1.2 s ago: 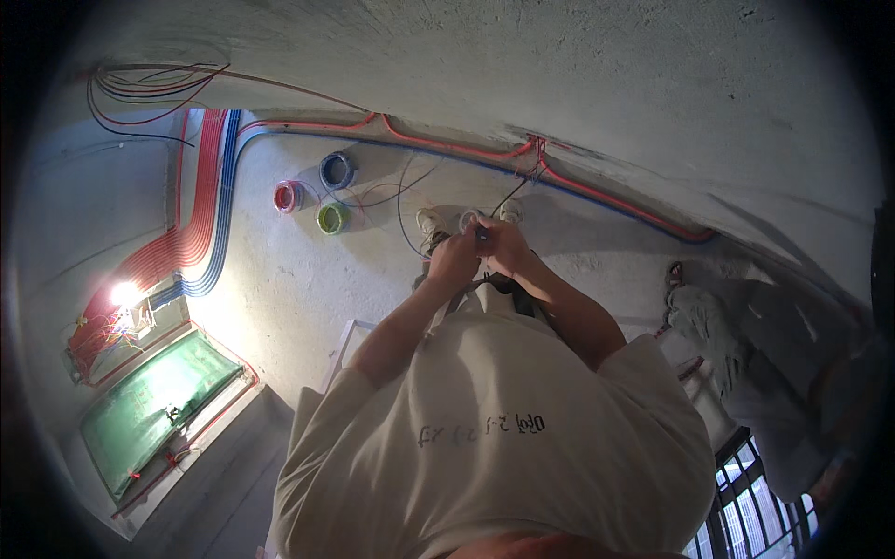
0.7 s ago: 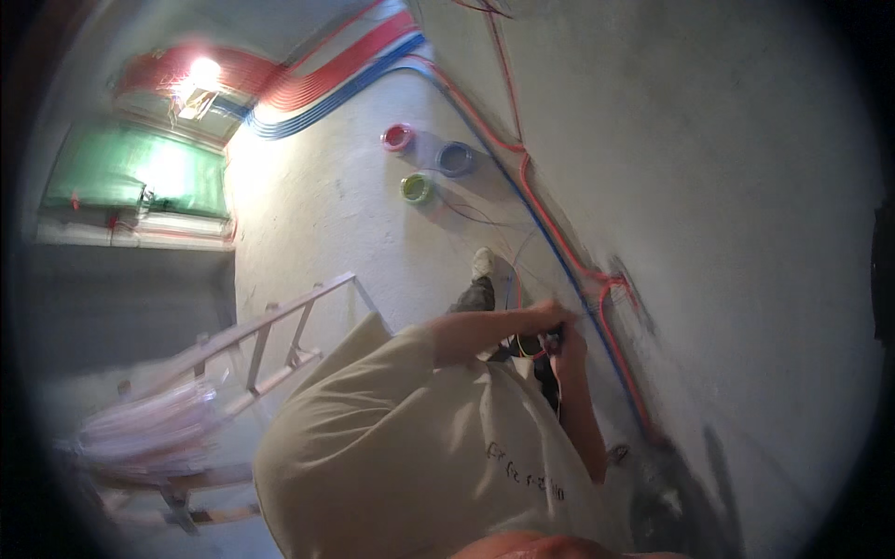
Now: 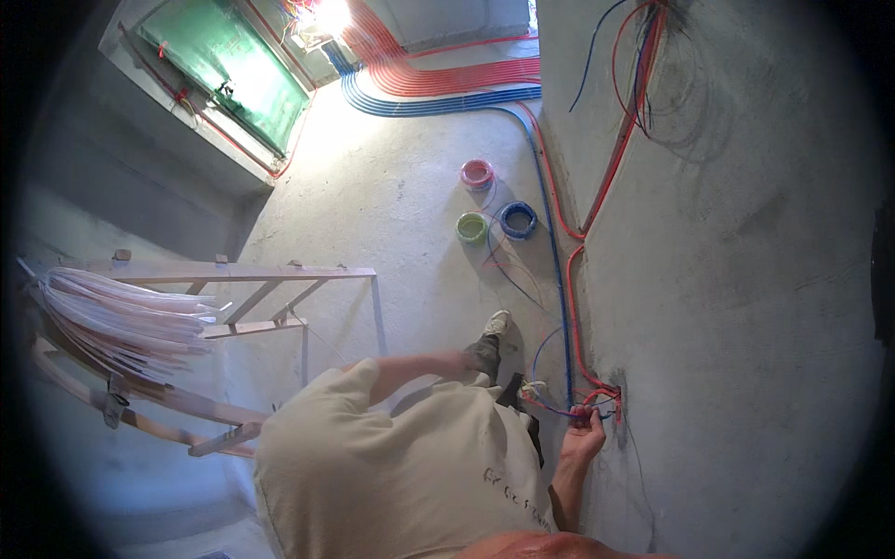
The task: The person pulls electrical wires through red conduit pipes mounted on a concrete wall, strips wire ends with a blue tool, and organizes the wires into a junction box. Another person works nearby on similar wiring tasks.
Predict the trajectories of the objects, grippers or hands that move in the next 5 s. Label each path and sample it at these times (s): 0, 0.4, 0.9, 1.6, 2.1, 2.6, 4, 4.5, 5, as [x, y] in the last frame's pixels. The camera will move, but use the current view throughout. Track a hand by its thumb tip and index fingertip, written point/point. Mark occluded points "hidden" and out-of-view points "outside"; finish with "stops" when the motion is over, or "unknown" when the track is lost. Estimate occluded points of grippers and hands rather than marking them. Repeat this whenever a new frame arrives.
bundle of red, blue and green wires: [557, 409] [554, 408] [533, 401] [484, 317] [449, 335] [428, 359] [509, 377] [524, 372] [519, 379]
left hand: [465, 378]/[477, 370] [470, 376]/[478, 369] [488, 354]/[493, 353] [361, 111]/[364, 120] [296, 143]/[302, 152] [292, 151]/[309, 168] [387, 286]/[390, 291] [405, 296]/[402, 300] [413, 315]/[411, 318]
right hand: [600, 412]/[594, 407] [596, 406]/[592, 400] [604, 432]/[600, 426] [588, 421]/[585, 418] [580, 422]/[580, 421] [582, 409]/[581, 410] [607, 414]/[606, 413] [614, 411]/[614, 406] [617, 413]/[615, 411]

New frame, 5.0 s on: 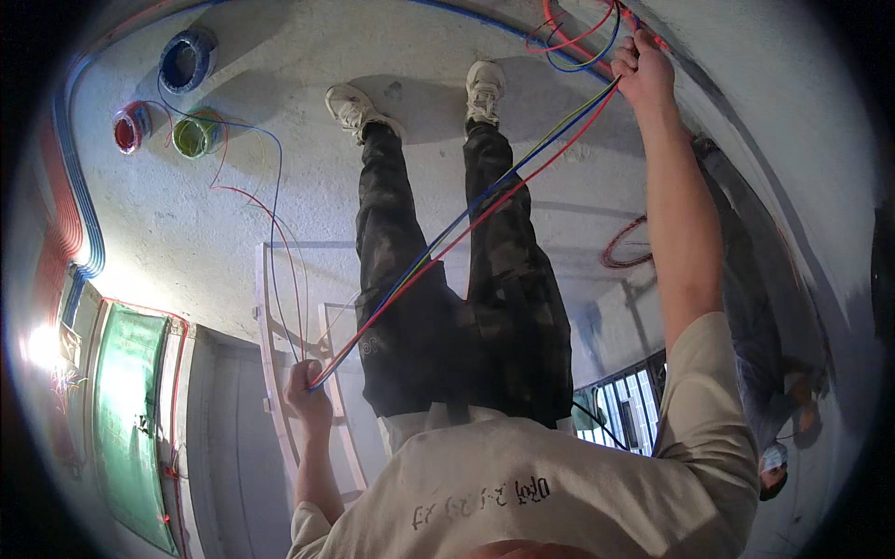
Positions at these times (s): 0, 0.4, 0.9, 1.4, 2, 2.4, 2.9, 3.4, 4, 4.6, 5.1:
bundle of red, blue and green wires: [461, 226] [461, 243] [546, 304] [327, 364] [291, 340] [401, 516] [471, 520] outside [377, 403] [426, 416] [518, 401]
left hand: [310, 366]/[315, 367] [326, 362]/[323, 364] [508, 336]/[515, 320] [187, 462]/[189, 465] [190, 377]/[186, 381] [314, 551]/[303, 546] [322, 539]/[319, 536] outside [240, 474]/[237, 459] outside outside
right hand: [638, 30]/[634, 30] [625, 45]/[619, 47] [608, 267]/[580, 229] [657, 93]/[652, 93] [634, 151]/[627, 150] [619, 352]/[618, 344] [764, 328]/[772, 314] [766, 290]/[759, 272] [715, 143]/[720, 149] [647, 79]/[644, 84] [675, 105]/[672, 116]

